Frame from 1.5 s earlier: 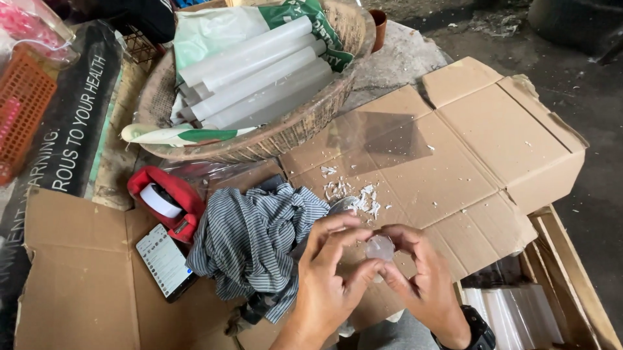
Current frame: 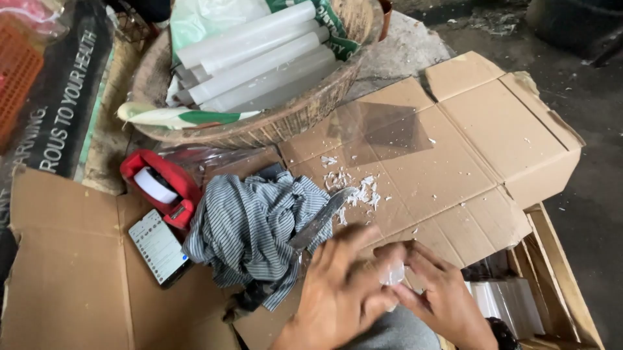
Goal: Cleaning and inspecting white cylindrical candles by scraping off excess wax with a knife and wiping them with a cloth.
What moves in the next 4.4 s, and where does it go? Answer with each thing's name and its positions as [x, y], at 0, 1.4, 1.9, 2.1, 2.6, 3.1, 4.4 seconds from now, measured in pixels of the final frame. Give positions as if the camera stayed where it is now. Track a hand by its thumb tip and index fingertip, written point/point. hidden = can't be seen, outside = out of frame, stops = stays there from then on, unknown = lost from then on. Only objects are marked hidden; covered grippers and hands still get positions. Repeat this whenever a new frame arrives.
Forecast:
white candle in clear wrap: [392, 275] hidden [380, 267] [380, 263] [370, 257] [375, 262] [384, 282]
left hand: [395, 303]/[392, 250] [362, 306]/[363, 248] [161, 207]/[170, 214] [171, 219]/[178, 214] [255, 258]/[260, 260] [364, 258]/[374, 245] [373, 258]/[370, 265]
right hand: [388, 284]/[382, 256] [391, 278]/[384, 263] [380, 271]/[366, 246] [382, 268]/[374, 229] [372, 261]/[363, 222] [376, 269]/[365, 225] [382, 293]/[381, 275]

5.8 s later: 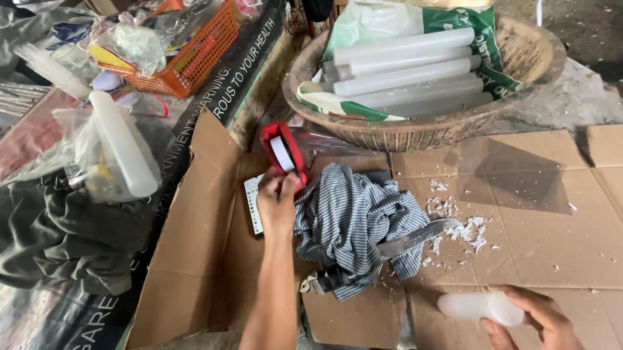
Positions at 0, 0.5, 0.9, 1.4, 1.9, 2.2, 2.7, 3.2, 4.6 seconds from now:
white candle in clear wrap: [480, 307] [489, 294] [512, 295] [510, 301] [499, 315] [497, 315] [522, 312] [516, 317] outside
left hand: [293, 176]/[296, 176] [351, 226]/[357, 230] [505, 295]/[520, 292] [527, 313]/[526, 280] [510, 289]/[497, 294] [494, 277]/[506, 267] [526, 337]/[539, 299] outside/[555, 308] unknown
right hand: [486, 321]/[496, 291] [514, 309]/[509, 286] [500, 318]/[505, 280] [497, 315]/[509, 282] [482, 331]/[510, 308] [505, 330]/[500, 299] [503, 323]/[504, 296] [501, 333]/[504, 298] outside

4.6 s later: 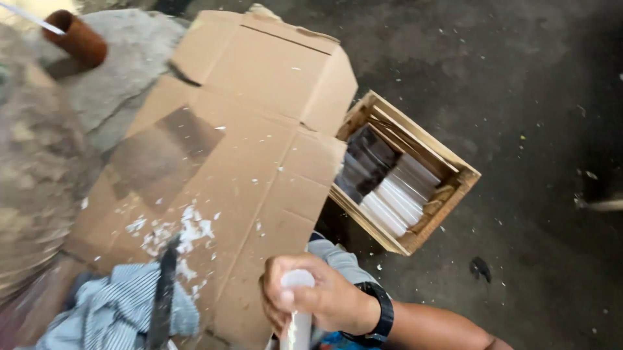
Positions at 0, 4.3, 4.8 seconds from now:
right hand: [281, 296]/[286, 302] outside outside

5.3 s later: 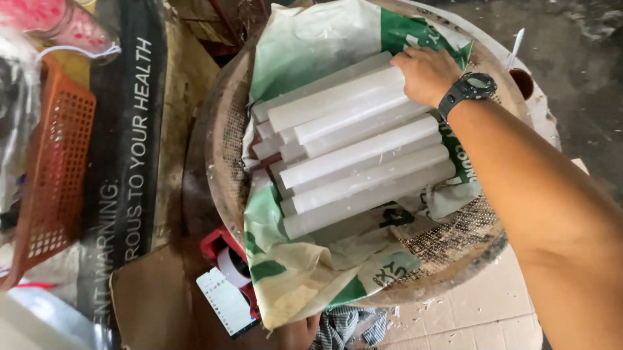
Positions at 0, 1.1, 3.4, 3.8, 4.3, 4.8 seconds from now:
long white candle: [343, 98] [448, 163] [367, 164] stops
long white candle with wick: hidden outside outside outside outside [376, 194]
blue-and-white striped cloth: [350, 327] [350, 327] [350, 327] [350, 327] outside outside
right hand: [412, 75]/[391, 60] [491, 194]/[482, 191] unknown

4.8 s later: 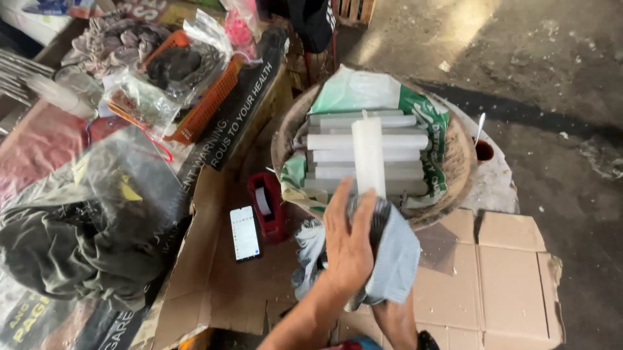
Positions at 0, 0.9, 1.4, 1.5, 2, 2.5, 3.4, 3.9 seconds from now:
long white candle with wick: [370, 180] [362, 259] [447, 222] [456, 211] [482, 209] [427, 211] [449, 212] [493, 195]
blue-and-white striped cloth: [375, 253] [332, 199] [355, 242] [385, 240] [417, 250] [393, 229] [365, 254] [374, 268]
left hand: [378, 220]/[372, 194] [328, 213]/[363, 178] [369, 241]/[373, 233] [407, 273]/[415, 258] [435, 257]/[466, 229] [422, 196]/[430, 164] [374, 234]/[375, 218] [365, 254]/[372, 216]
right hand: [384, 260]/[373, 254] [373, 324]/[365, 307] [437, 271]/[415, 267] [441, 263]/[425, 255] [485, 238]/[450, 215] [446, 223]/[432, 202] [495, 200]/[462, 178] [517, 208]/[483, 181]

